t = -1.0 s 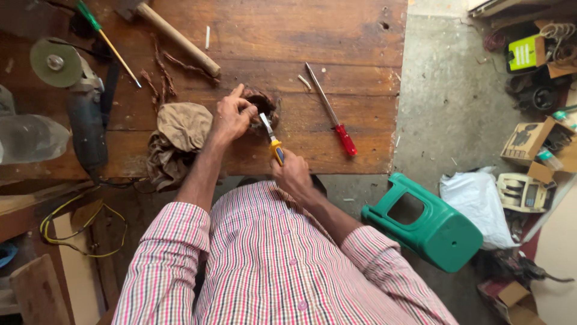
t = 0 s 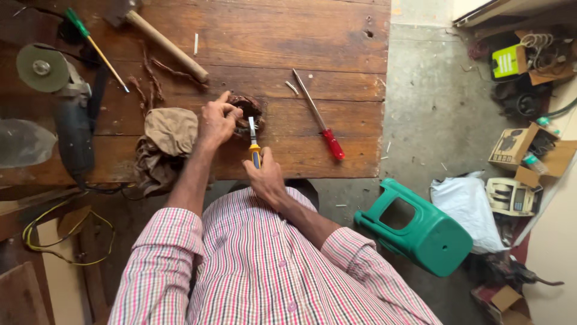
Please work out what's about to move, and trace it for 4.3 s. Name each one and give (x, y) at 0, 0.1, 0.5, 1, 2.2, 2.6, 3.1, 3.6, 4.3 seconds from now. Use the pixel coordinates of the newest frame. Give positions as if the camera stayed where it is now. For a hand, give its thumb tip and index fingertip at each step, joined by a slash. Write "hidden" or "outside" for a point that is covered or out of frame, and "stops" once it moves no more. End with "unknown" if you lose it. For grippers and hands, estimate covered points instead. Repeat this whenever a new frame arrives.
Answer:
yellow-handled pliers: (254, 148) (253, 148) (263, 145) (261, 145) (269, 147) (275, 138) (270, 145) (274, 139) (274, 148)
left hand: (244, 108)/(242, 105) (244, 108)/(242, 106) (250, 104)/(249, 102) (249, 109)/(246, 107) (246, 114)/(243, 115) (248, 114)/(247, 113) (246, 116)/(245, 115) (244, 114)/(244, 116) (253, 108)/(251, 113)
right hand: (244, 158)/(259, 158) (244, 160)/(258, 160) (265, 151)/(257, 153) (255, 157)/(263, 161) (262, 159)/(274, 157) (275, 150)/(267, 156) (261, 156)/(276, 154) (264, 149)/(269, 159) (274, 161)/(268, 160)

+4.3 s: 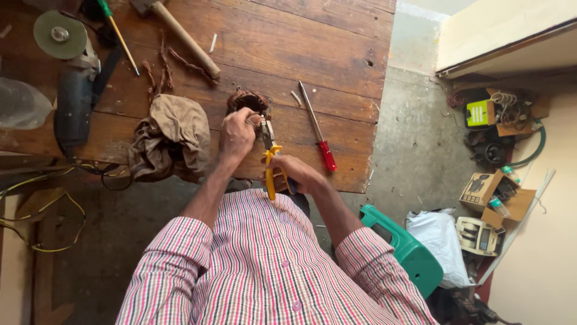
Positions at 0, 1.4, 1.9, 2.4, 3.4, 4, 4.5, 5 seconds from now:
yellow-handled pliers: (271, 153) (288, 162) (261, 154) (265, 155) (268, 150) (269, 146) (264, 153) (269, 143)
left hand: (259, 110)/(255, 115) (251, 95)/(248, 101) (253, 104)/(248, 107) (253, 109)/(250, 111) (251, 120)/(246, 116) (248, 119)/(244, 116) (251, 124)/(243, 117) (251, 123)/(247, 108)
right hand: (270, 164)/(264, 164) (285, 172)/(272, 167) (260, 171)/(251, 173) (265, 166)/(258, 174) (263, 161)/(262, 170) (270, 154)/(256, 160) (258, 161)/(266, 161) (260, 152)/(261, 159)

